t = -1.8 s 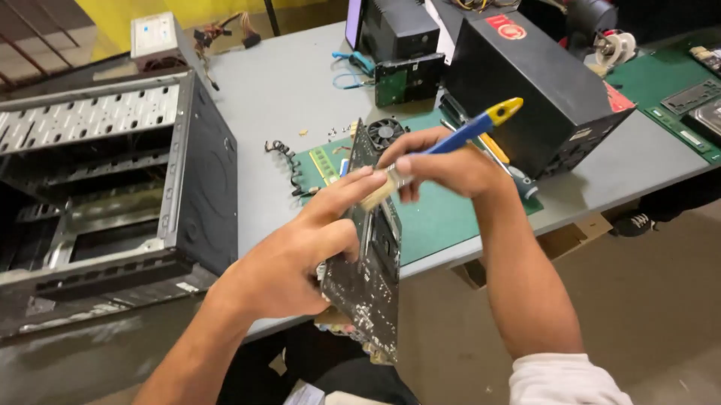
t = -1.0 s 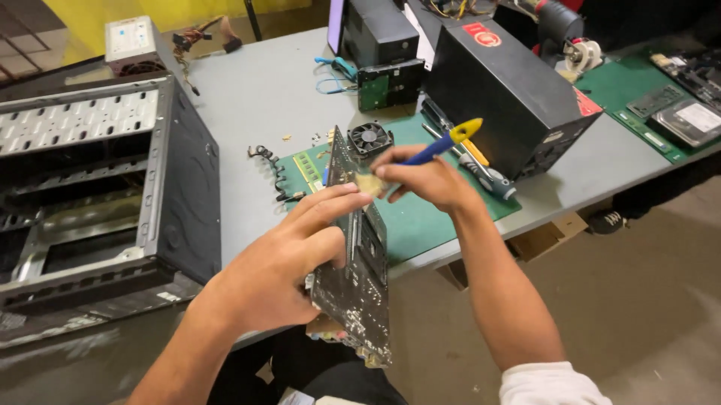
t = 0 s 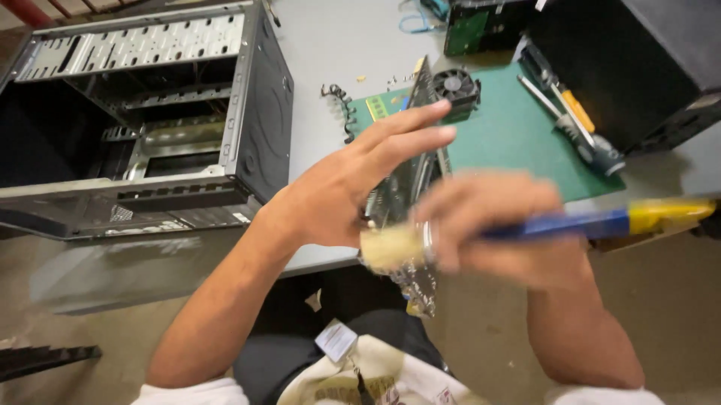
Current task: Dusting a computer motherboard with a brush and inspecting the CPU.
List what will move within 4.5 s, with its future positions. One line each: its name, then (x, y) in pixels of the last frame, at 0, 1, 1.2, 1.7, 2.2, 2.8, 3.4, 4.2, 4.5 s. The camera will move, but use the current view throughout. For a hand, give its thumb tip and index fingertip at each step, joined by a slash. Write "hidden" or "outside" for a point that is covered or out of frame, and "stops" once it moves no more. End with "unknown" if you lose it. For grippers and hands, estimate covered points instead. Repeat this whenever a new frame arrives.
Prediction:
black motherboard: (411, 189) (414, 192) (420, 193) (423, 186) (414, 182) (429, 186) (431, 184) (445, 191) (452, 187)
blue and yellow paintbrush: (541, 228) (532, 180) (539, 135) (537, 149) (526, 214) (513, 247) (554, 245) (545, 155) (526, 164)
left hand: (422, 238)/(446, 135) (416, 224)/(434, 120) (421, 236)/(447, 138) (434, 227)/(462, 144) (409, 234)/(432, 151) (427, 254)/(457, 165) (433, 230)/(458, 162) (417, 261)/(452, 172) (421, 266)/(459, 176)
right hand: (439, 258)/(442, 263) (441, 165)/(434, 178) (459, 121)/(449, 120) (464, 129)/(459, 120) (450, 203)/(440, 194) (472, 261)/(460, 254) (457, 237)/(451, 228) (497, 139)/(468, 135) (469, 163)/(463, 174)

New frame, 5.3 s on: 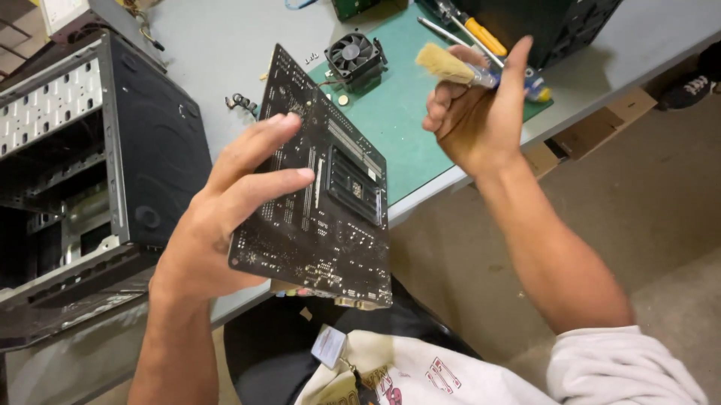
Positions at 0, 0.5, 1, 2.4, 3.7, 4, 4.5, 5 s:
black motherboard: (315, 191) (315, 192) (315, 190) (308, 213) (242, 193) (236, 181) (238, 159) (249, 165)
blue and yellow paintbrush: (487, 78) (504, 100) (524, 101) (432, 126) (379, 131) (507, 119) (510, 128) (387, 128)
left hand: (310, 282)/(312, 178) (316, 287)/(312, 183) (322, 280)/(321, 185) (321, 316)/(292, 251) (258, 281)/(225, 232) (223, 255)/(210, 204) (215, 203)/(215, 200) (197, 201)/(217, 214)
right hand: (526, 44)/(451, 55) (560, 80)/(493, 53) (569, 91)/(498, 52) (375, 144)/(378, 153) (335, 145)/(341, 152) (438, 121)/(456, 121) (461, 122)/(456, 117) (353, 140)/(352, 148)

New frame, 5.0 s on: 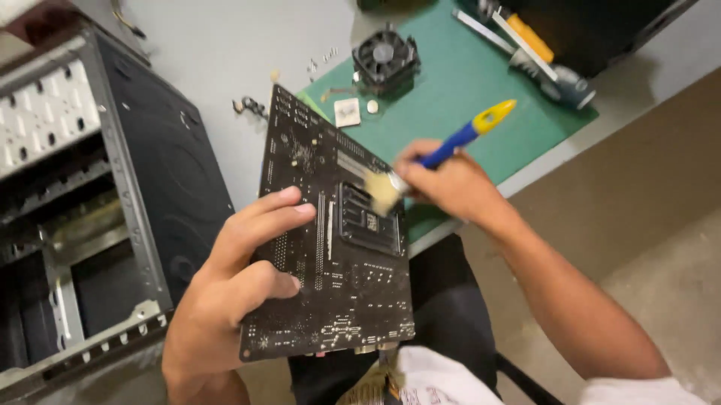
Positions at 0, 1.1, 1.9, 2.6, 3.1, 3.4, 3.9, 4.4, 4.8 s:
black motherboard: (329, 236) (324, 249) (339, 246) (340, 254) (349, 212) (352, 202) (348, 199) (354, 200) (358, 194)
blue and yellow paintbrush: (439, 154) (460, 223) (474, 204) (458, 232) (509, 272) (499, 259) (518, 318) (525, 297) (510, 281)
left hand: (283, 295)/(293, 295) (343, 335)/(309, 312) (325, 307)/(309, 329) (352, 327)/(315, 328) (382, 284)/(331, 278) (355, 263)/(332, 278) (384, 278)/(339, 275) (376, 270)/(336, 273) (359, 261)/(345, 272)
right hand: (401, 168)/(397, 174) (412, 222)/(404, 223) (408, 224)/(395, 222) (410, 253)/(409, 251) (432, 292)/(418, 277) (434, 258)/(433, 252) (432, 300)/(425, 283) (428, 293)/(417, 278) (434, 276)/(433, 272)

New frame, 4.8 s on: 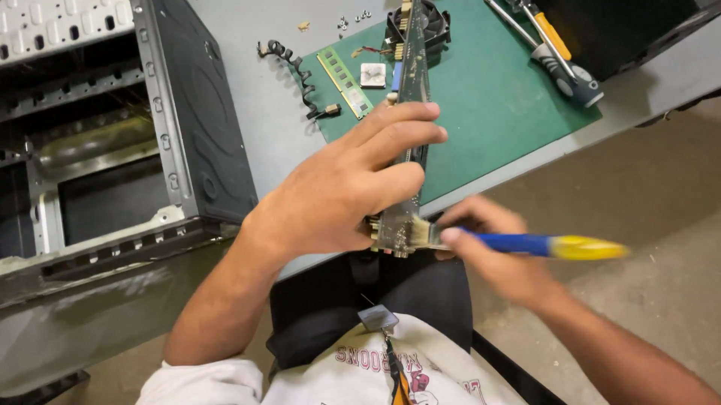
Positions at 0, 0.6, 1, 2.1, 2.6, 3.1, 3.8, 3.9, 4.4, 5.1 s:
black motherboard: (409, 126) (412, 125) (420, 127) (412, 140) (424, 139) (420, 141) (453, 151) (457, 150) (497, 141) (487, 138)
blue and yellow paintbrush: (516, 243) (521, 235) (528, 209) (499, 62) (526, 77) (501, 107) (576, 135) (596, 132) (547, 198) (574, 171)
left hand: (392, 196)/(387, 197) (404, 193)/(385, 197) (416, 211)/(455, 139) (387, 197)/(365, 198) (372, 199)/(384, 194) (379, 193)/(411, 186) (453, 177)/(478, 183) (471, 187)/(485, 179) (544, 162)/(549, 164) (553, 169)/(559, 154)
right hand: (445, 233)/(443, 231) (468, 230)/(460, 218) (443, 215)/(441, 199) (454, 57)/(445, 47) (482, 74)/(472, 73) (461, 110)/(450, 105) (533, 128)/(522, 127) (558, 122)/(540, 117) (529, 144)/(516, 127) (547, 145)/(550, 118)

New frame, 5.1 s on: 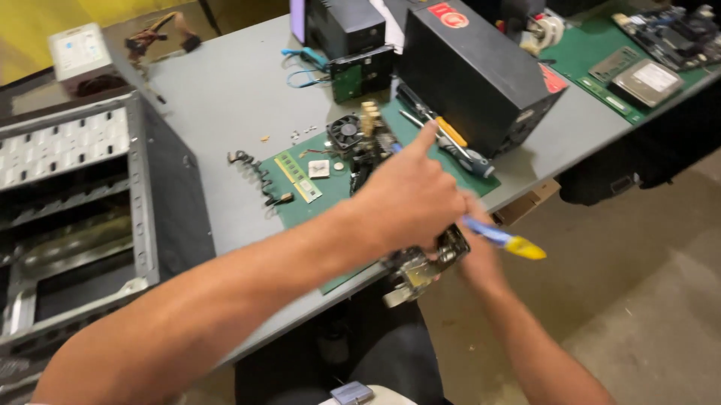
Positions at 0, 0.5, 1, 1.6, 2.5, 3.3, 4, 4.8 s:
black motherboard: (400, 208) (335, 170) (325, 171) (331, 181) (319, 179) (306, 185) (253, 245) (248, 247)
blue and yellow paintbrush: (478, 227) (459, 250) (343, 261) (313, 291) (380, 242) (369, 287) hidden (400, 302)
left hand: (440, 224)/(442, 213) (330, 133)/(288, 161) (304, 150)/(272, 116) (262, 126)/(295, 125) (259, 131)/(327, 146) (280, 178)/(270, 192) (149, 313)/(174, 265) (158, 357)/(183, 288)
right hand: (451, 209)/(452, 190) (409, 241)/(401, 208) (303, 232)/(295, 199) (280, 278)/(278, 273) (330, 208)/(324, 201) (332, 273)/(323, 256) unknown

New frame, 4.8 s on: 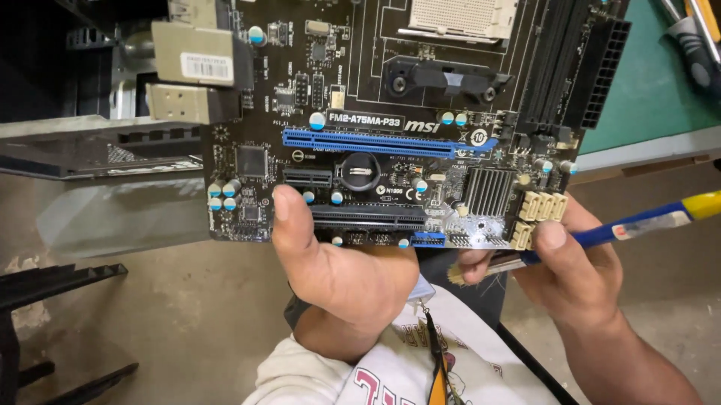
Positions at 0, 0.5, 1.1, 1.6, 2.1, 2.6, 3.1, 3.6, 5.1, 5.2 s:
black motherboard: (406, 90) (401, 93) (411, 103) (424, 98) (428, 98) (435, 96) (442, 95) (444, 95) (427, 85) (436, 89)
blue and yellow paintbrush: (591, 237) (598, 242) (602, 247) (603, 244) (608, 245) (607, 246) (612, 247) (609, 245) (683, 250) outside
left hand: (278, 197)/(308, 120) (287, 207)/(300, 147) (300, 216)/(320, 162) (325, 214)/(367, 174) (334, 213)/(369, 162) (344, 212)/(383, 174) (349, 214)/(382, 187) (396, 220)/(350, 234) (402, 203)/(351, 159) (410, 204)/(359, 161)
right hand: (540, 231)/(484, 231) (543, 234)/(496, 222) (542, 237)/(498, 218) (554, 233)/(510, 214) (563, 232)/(514, 224) (565, 233)/(538, 190) (563, 236)/(544, 195) (558, 232)/(524, 210) (587, 181)/(576, 169) (661, 122)/(647, 128)

